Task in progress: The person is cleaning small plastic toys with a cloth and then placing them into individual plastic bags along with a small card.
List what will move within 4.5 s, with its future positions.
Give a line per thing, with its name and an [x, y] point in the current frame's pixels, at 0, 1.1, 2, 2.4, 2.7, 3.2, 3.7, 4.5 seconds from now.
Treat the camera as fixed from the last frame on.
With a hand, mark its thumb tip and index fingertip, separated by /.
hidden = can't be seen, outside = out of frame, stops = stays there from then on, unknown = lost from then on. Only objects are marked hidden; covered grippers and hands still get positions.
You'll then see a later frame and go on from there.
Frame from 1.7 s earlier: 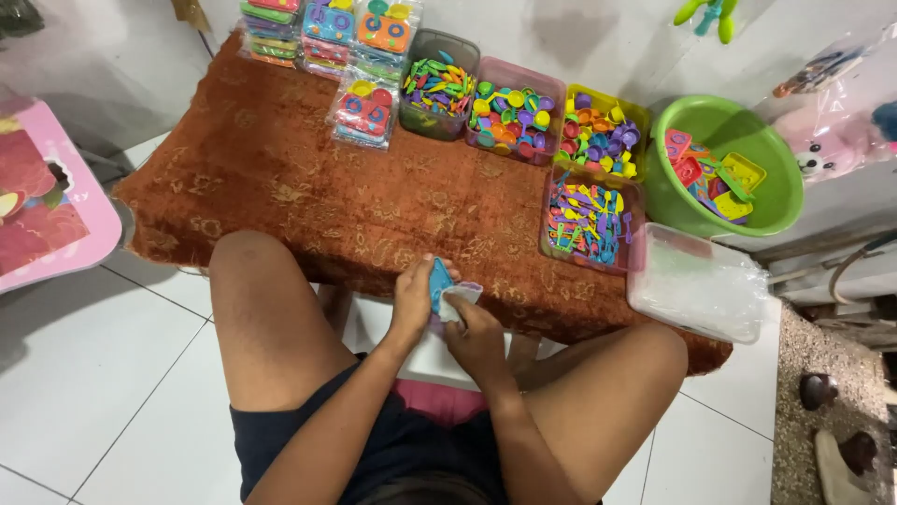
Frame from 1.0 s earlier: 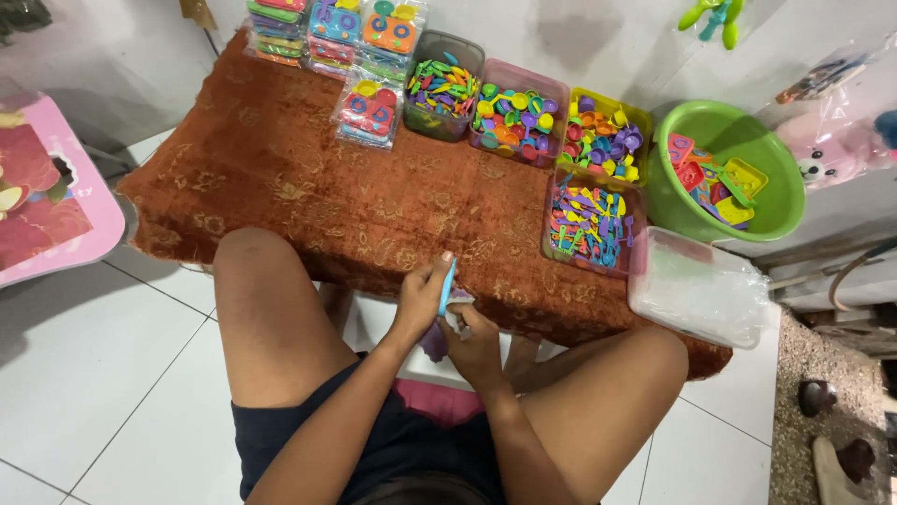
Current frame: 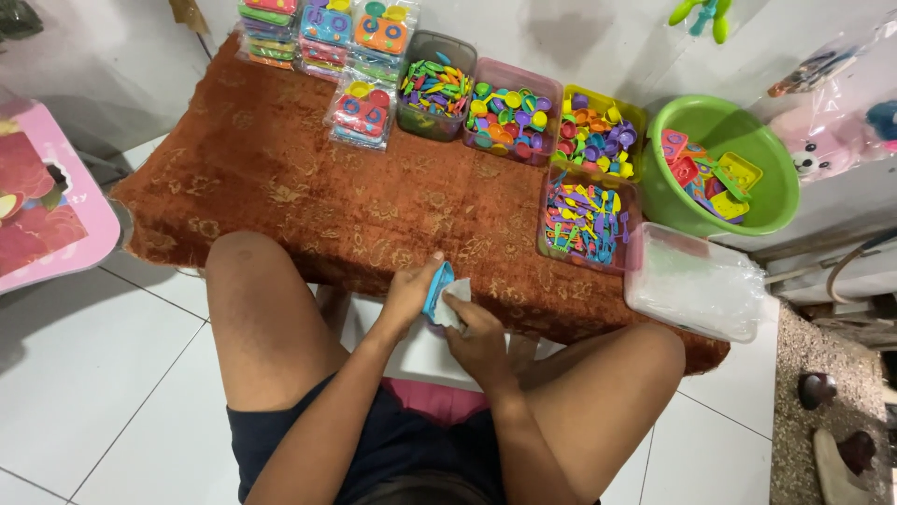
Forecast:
blue toy stove: [439, 290] [440, 276] [440, 293] [442, 281] [435, 273] [444, 272] [436, 271] [441, 279]
purple and white cloth: [453, 304] [443, 322] [448, 312] [441, 323] [446, 318] [453, 318] [452, 303] [447, 333]
left hand: [445, 259]/[436, 291] [462, 271]/[459, 255] [447, 267]/[450, 266] [439, 257]/[448, 275] [422, 246]/[445, 260] [437, 259]/[450, 269] [422, 256]/[436, 280] [436, 251]/[450, 283]
right hand: [451, 323]/[443, 295] [440, 324]/[438, 304] [447, 314]/[443, 300] [445, 306]/[445, 301] [461, 304]/[458, 293] [458, 296]/[461, 289] [446, 322]/[437, 299] [453, 307]/[446, 293]

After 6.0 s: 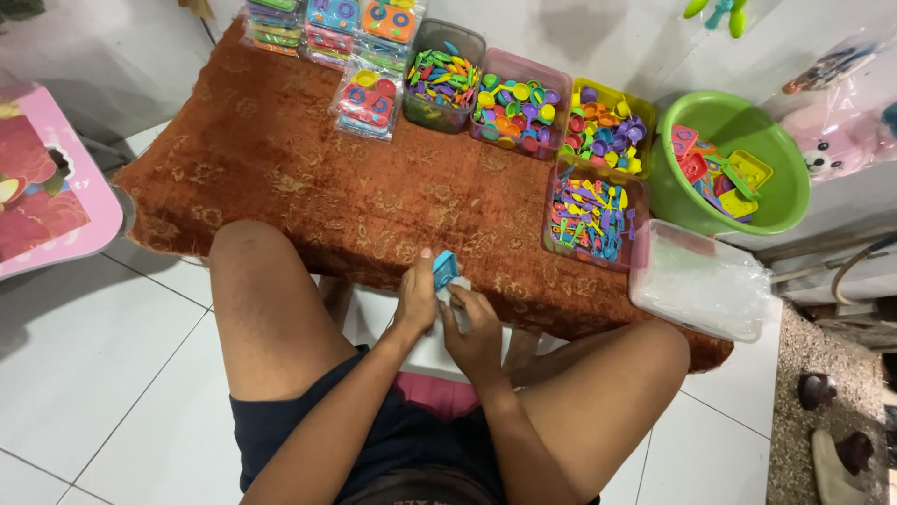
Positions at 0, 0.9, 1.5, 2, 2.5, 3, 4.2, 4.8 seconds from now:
blue toy stove: [444, 271] [437, 271] [438, 271] [451, 286] [452, 284] [452, 282] [448, 282] [477, 241]
purple and white cloth: [454, 295] [453, 300] [452, 299] [461, 297] [461, 306] [462, 318] [463, 313] [492, 267]
left hand: [433, 245]/[448, 285] [414, 253]/[438, 278] [416, 250]/[431, 282] [438, 256]/[452, 294] [434, 256]/[450, 295] [427, 251]/[446, 286] [430, 254]/[452, 292] [474, 192]/[480, 242]
right hand: [444, 305]/[448, 285] [468, 296]/[473, 286] [471, 296]/[476, 282] [466, 299]/[474, 272] [469, 296]/[472, 295] [464, 296]/[469, 290] [465, 300]/[470, 285] [486, 253]/[488, 243]

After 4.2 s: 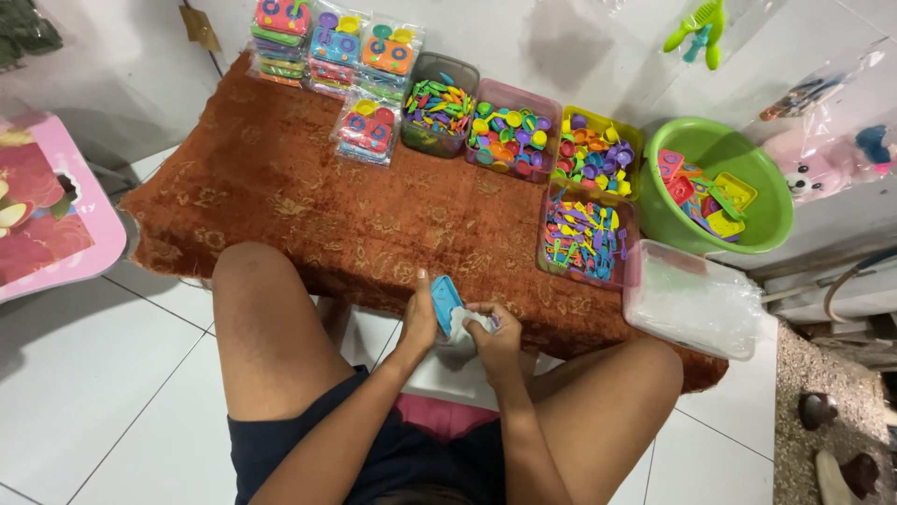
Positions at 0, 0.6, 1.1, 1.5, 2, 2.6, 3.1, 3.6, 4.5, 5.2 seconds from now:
blue toy stove: [446, 302] [474, 260] [484, 208] [491, 203] [485, 212] [491, 215] [493, 199] [498, 168] [513, 178] [504, 186]
purple and white cloth: [461, 332] [489, 287] [506, 211] [507, 204] [511, 199] [524, 211] [521, 195] [496, 212] [503, 220] [505, 224]
left hand: [428, 274]/[450, 311] [471, 214]/[477, 262] [503, 137]/[498, 203] [508, 167]/[510, 177] [501, 166]/[493, 209] [518, 178]/[503, 211] [512, 161]/[505, 182] [505, 159]/[496, 153] [507, 205]/[523, 164] [497, 209]/[514, 176]
right hand: [463, 320]/[468, 305] [483, 273]/[485, 263] [503, 194]/[501, 188] [505, 191]/[507, 189] [504, 187]/[511, 192] [513, 185]/[521, 177] [525, 178]/[523, 174] [512, 185]/[515, 181] [508, 189]/[530, 193] [496, 199]/[523, 192]

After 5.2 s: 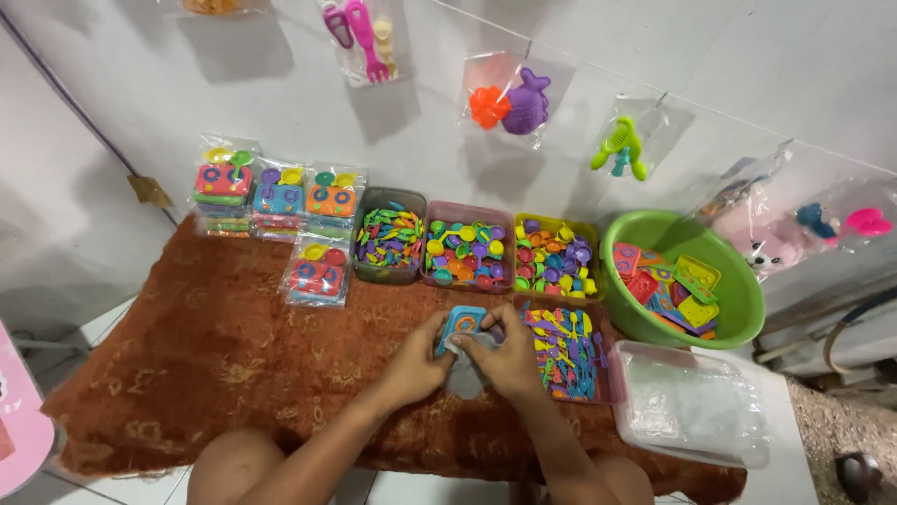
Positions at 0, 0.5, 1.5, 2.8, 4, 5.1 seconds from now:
purple and white cloth: [468, 366] [458, 352] [457, 372] [454, 374] [460, 346] [469, 346]
left hand: [456, 355]/[469, 317] [440, 311]/[453, 299] [444, 314]/[457, 308] [457, 327]/[469, 316] [460, 322]/[457, 305] [464, 349]/[462, 327]
right hand: [455, 340]/[482, 327] [447, 336]/[472, 316] [458, 329]/[470, 330] [477, 318]/[489, 323] [483, 309]/[494, 316] [464, 320]/[477, 328]

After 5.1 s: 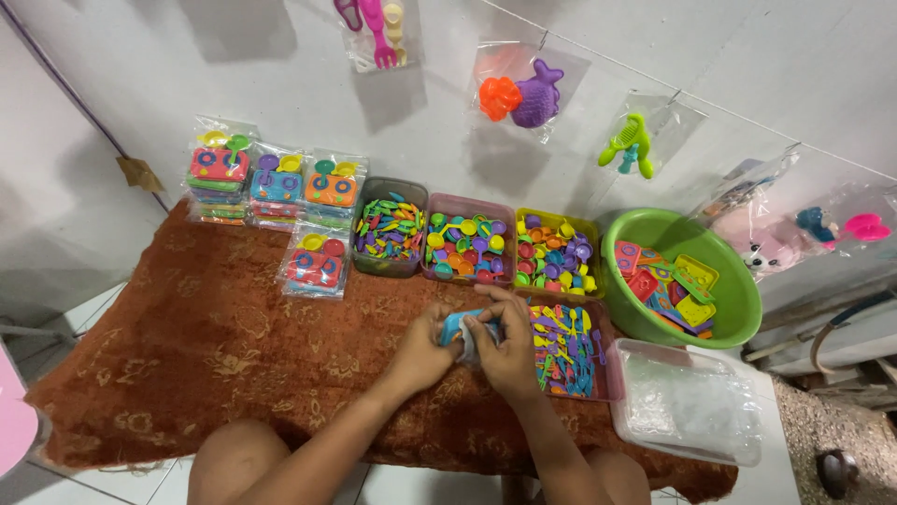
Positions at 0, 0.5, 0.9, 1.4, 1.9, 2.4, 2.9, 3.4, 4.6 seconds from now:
blue toy stove: [458, 327] [467, 326] [466, 329] [461, 307] [451, 299] [452, 306] [440, 358] stops
purple and white cloth: [472, 341] [482, 336] [478, 350] [471, 348] [455, 349] [487, 327] [521, 333] [501, 317] [440, 310]
left hand: [466, 344]/[463, 321] [473, 341]/[465, 322] [477, 343]/[475, 316] [468, 323]/[459, 303] [454, 308]/[445, 296] [448, 309]/[443, 298] [433, 351]/[432, 346] [454, 326]/[456, 351] [463, 320]/[448, 304]
right hand: [468, 315]/[481, 323] [477, 306]/[492, 311] [489, 301]/[501, 306] [493, 299]/[507, 304] [455, 324]/[468, 326] [511, 292]/[520, 300] [553, 283]/[561, 293] [519, 295]/[525, 297] [480, 311]/[490, 280]

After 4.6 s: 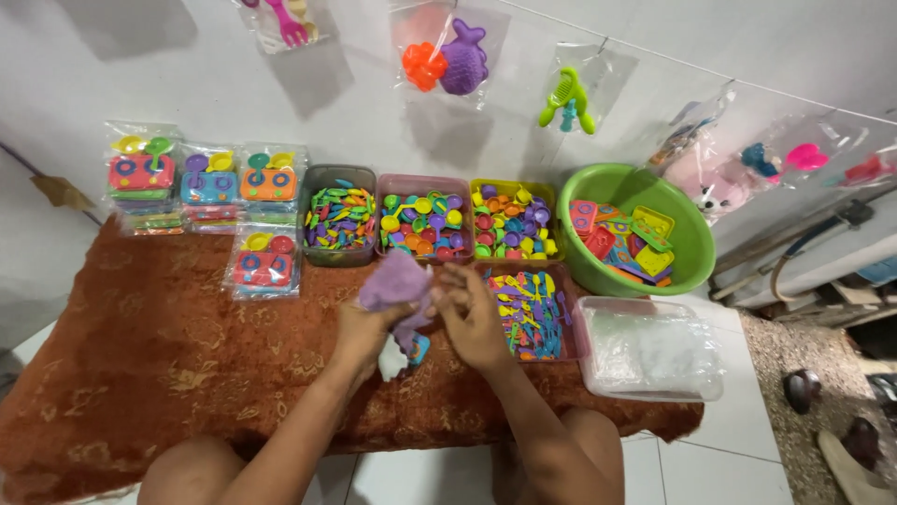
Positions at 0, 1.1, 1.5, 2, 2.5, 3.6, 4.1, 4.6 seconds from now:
purple and white cloth: [395, 299] [355, 279] [375, 268] [395, 286] [405, 291] [413, 297] [409, 294] [401, 281]
small purple toy pan: hidden hidden hidden [528, 236] [449, 237] [436, 273] [425, 281] [420, 281]
left hand: [420, 306]/[404, 291] [332, 254]/[344, 255] [365, 249]/[378, 253] [373, 268]/[383, 260] [373, 268]/[391, 259] [423, 287]/[422, 274] [414, 284]/[411, 272] [410, 277]/[406, 266]
right hand: [433, 295]/[441, 262] [587, 245]/[585, 234] [527, 240]/[527, 233] [524, 242]/[526, 247] [461, 242]/[458, 248] [428, 281]/[449, 266] [419, 294]/[420, 268] [419, 290]/[411, 271]

